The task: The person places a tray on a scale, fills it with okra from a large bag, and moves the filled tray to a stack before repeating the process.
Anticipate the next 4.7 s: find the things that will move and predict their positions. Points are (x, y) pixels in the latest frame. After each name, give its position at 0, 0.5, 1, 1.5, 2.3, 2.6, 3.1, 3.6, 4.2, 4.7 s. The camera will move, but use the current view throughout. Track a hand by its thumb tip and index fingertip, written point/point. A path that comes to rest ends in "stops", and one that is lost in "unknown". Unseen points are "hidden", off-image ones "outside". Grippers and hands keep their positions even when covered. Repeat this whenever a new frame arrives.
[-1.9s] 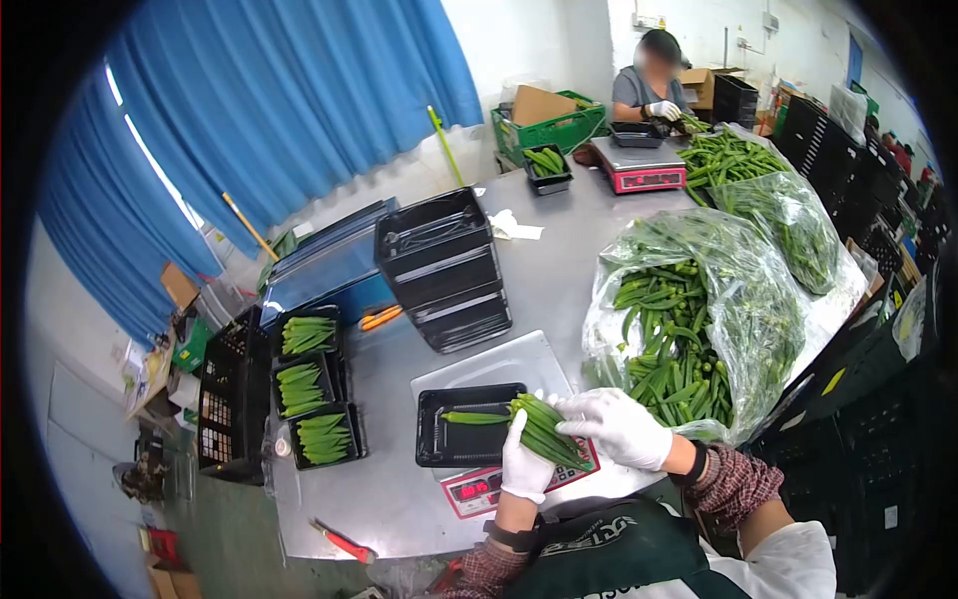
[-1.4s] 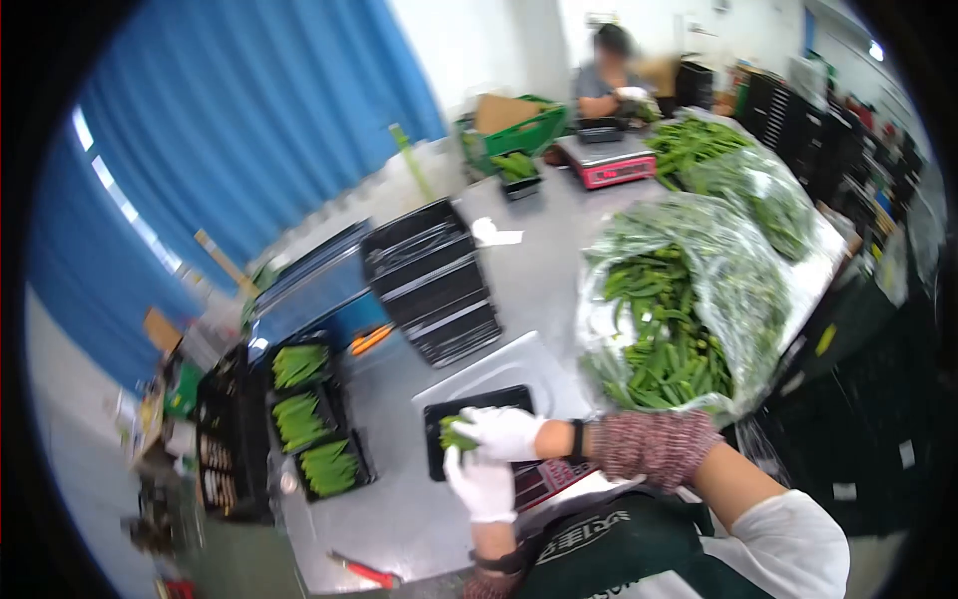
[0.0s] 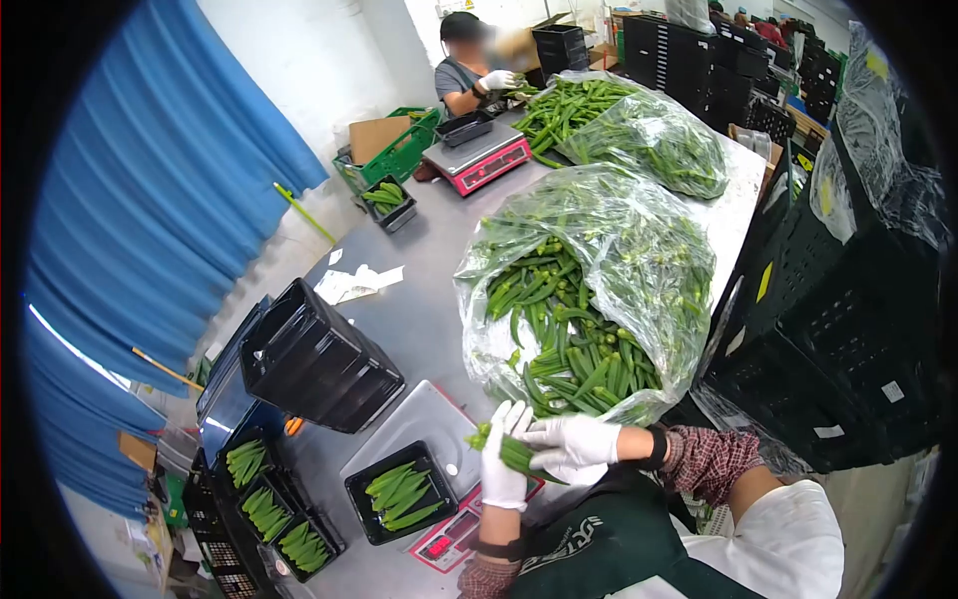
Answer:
bunch of okra: (510, 449) (525, 459) (508, 462) (500, 437) (424, 500) (376, 504) (387, 507) (387, 507) (387, 507) (401, 495)
single okra pod: hidden hidden hidden hidden hidden hidden hidden hidden (359, 494) (361, 552)
left hand: (497, 422)/(507, 401) (504, 428)/(532, 414) (496, 443)/(502, 423) (453, 443)/(485, 412) (390, 501)/(408, 472) (372, 529)/(385, 504) (343, 566)/(333, 550) (382, 537)/(366, 523) (328, 538)/(309, 520) (357, 547)/(346, 533)
right hand: (536, 465)/(516, 442) (557, 428)/(542, 420) (557, 423)/(544, 398) (517, 465)/(518, 447) (445, 532)/(401, 507) (400, 516)/(370, 507) (426, 466)/(407, 447) (439, 474)/(454, 461) (363, 503)/(368, 490) (436, 485)/(454, 472)

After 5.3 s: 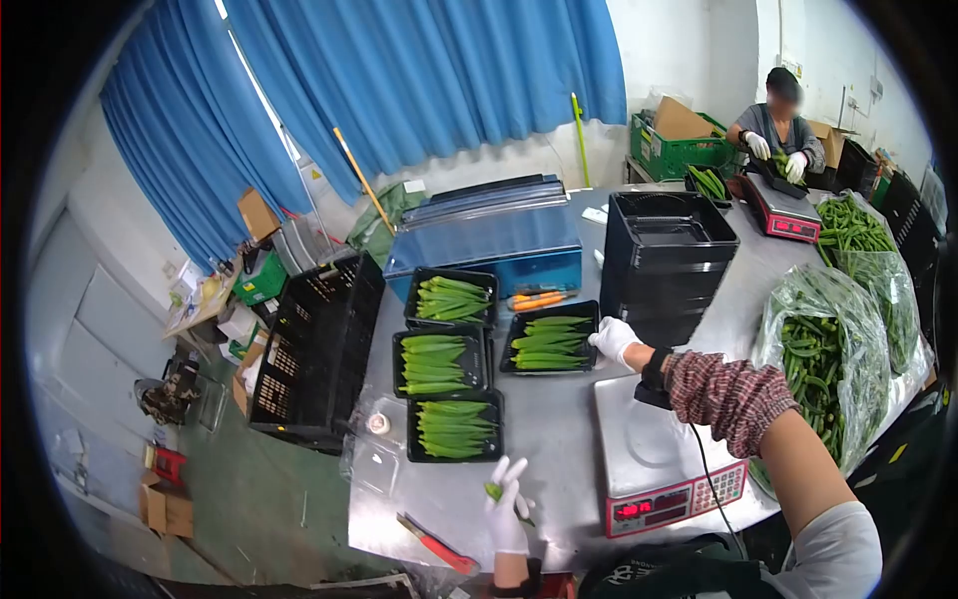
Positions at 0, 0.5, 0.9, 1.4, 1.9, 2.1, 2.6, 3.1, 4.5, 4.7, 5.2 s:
black plastic tray: (671, 223) (671, 223) (668, 222) (682, 435) (673, 435) stops
single okra pod: (498, 494) (513, 506) (559, 488) (630, 486) (662, 416) stops
bunch of okra: hidden hidden hidden hidden hidden hidden (798, 460) (782, 465) (806, 454) (816, 435) (810, 451)
left hand: (512, 480)/(505, 461) (511, 487)/(509, 469) (535, 479)/(552, 460) (638, 488)/(638, 459) (683, 455)/(670, 428) (764, 454)/(758, 432) (788, 428)/(786, 417) (784, 432)/(779, 419) (803, 424)/(808, 425) (807, 419)/(811, 418) (809, 424)/(812, 417)
right hand: (587, 340)/(596, 340) (590, 345)/(580, 325) (704, 254)/(707, 242) (699, 486)/(698, 470) (829, 417)/(830, 405) (796, 441)/(795, 432) (807, 448)/(806, 440) (830, 408)/(832, 396) (852, 421)/(863, 409) (817, 476)/(816, 459) (884, 403)/(877, 385)

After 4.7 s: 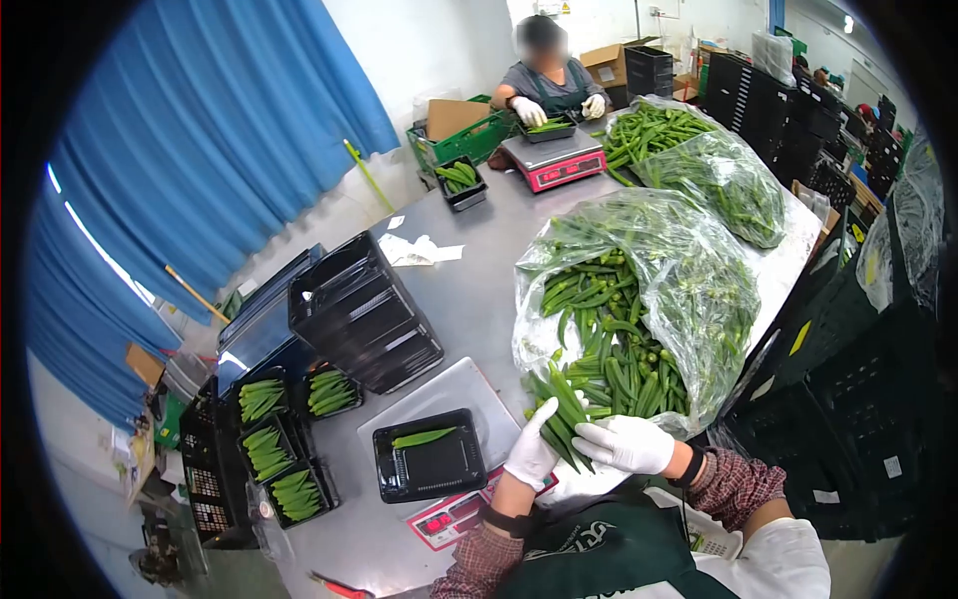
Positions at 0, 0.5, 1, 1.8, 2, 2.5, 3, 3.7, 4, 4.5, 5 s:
bunch of okra: (561, 419) (551, 441) (527, 440) (461, 460) (466, 462) (520, 462) (482, 465) (426, 455) stops
left hand: (552, 401)/(572, 392) (534, 416)/(565, 394) (504, 424)/(528, 400) (432, 458)/(438, 421) (432, 458)/(442, 425) (500, 443)/(506, 419) (458, 449)/(464, 430) (399, 499)/(392, 473) (517, 446)/(521, 422) (577, 419)/(586, 408) (549, 420)/(560, 410)
right hand: (600, 457)/(576, 445) (634, 363)/(608, 344) (593, 369)/(573, 361) (483, 474)/(473, 447) (495, 460)/(487, 443) (623, 467)/(603, 458) (496, 500)/(488, 446) (582, 362)/(583, 362) (622, 394)/(623, 391) (624, 397)/(625, 389) (610, 326)/(614, 325)

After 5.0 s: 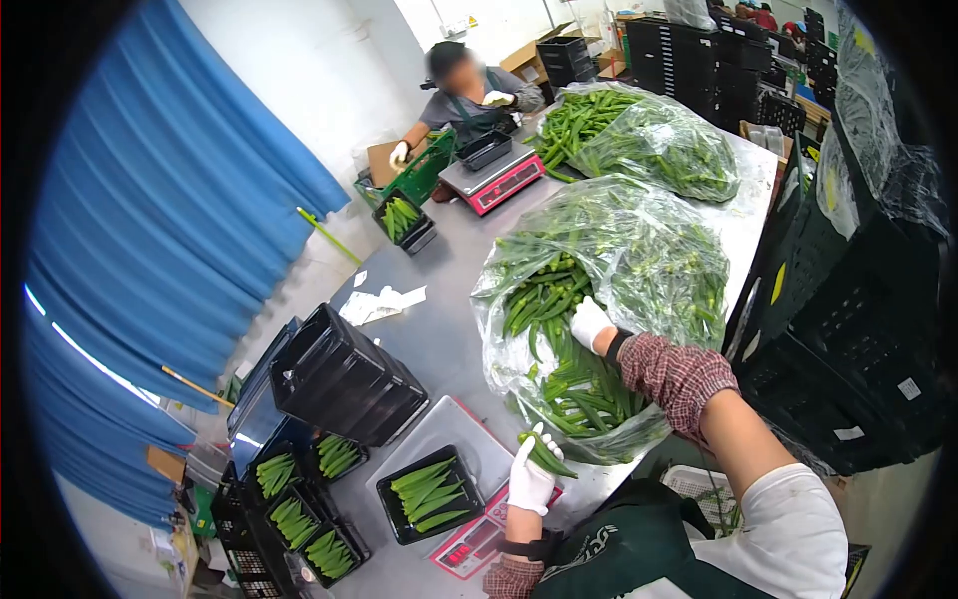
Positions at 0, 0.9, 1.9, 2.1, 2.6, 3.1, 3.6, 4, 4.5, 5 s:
bunch of okra: (546, 455) (520, 451) (521, 463) (519, 461) (508, 463) (477, 474) (464, 492) (407, 503) stops
left hand: (530, 439)/(540, 426) (483, 445)/(505, 422) (512, 456)/(520, 432) (512, 458)/(516, 431) (495, 458)/(512, 429) (478, 479)/(494, 444) (471, 488)/(478, 470) (426, 543)/(435, 520) (384, 548)/(364, 531) (419, 527)/(394, 509)
right hand: (578, 329)/(581, 327) (533, 397)/(526, 372) (574, 369)/(571, 368) (555, 367)/(554, 365) (550, 455)/(533, 448) (510, 497)/(495, 472) (482, 522)/(461, 465) (438, 518)/(401, 490) (456, 483)/(434, 464) (447, 497)/(438, 490)

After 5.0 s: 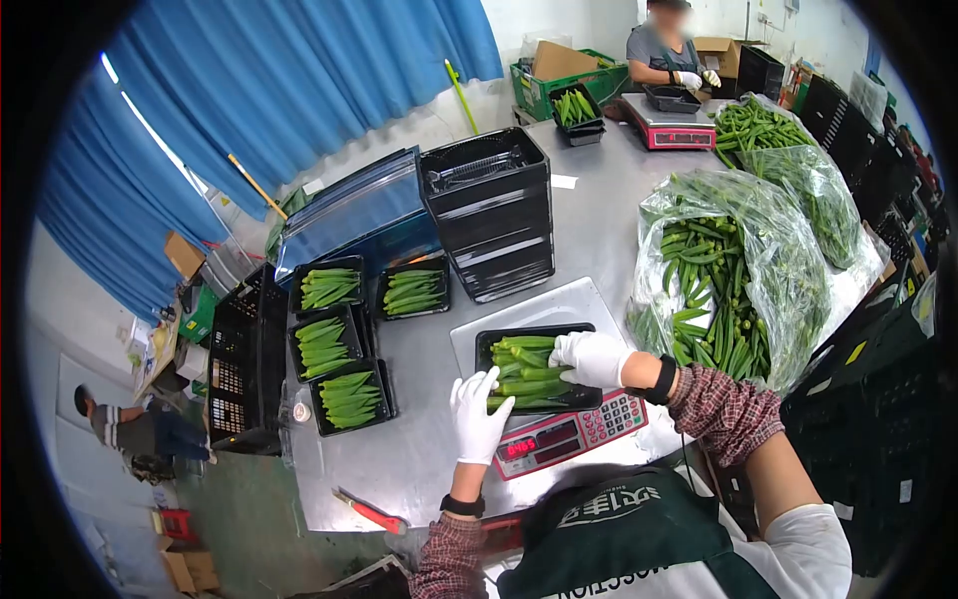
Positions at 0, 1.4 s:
few okra pods: (536, 356) (477, 169)
left hand: (512, 400)/(496, 370) (489, 382)/(482, 351)
right hand: (565, 377)/(557, 366) (572, 396)/(591, 361)

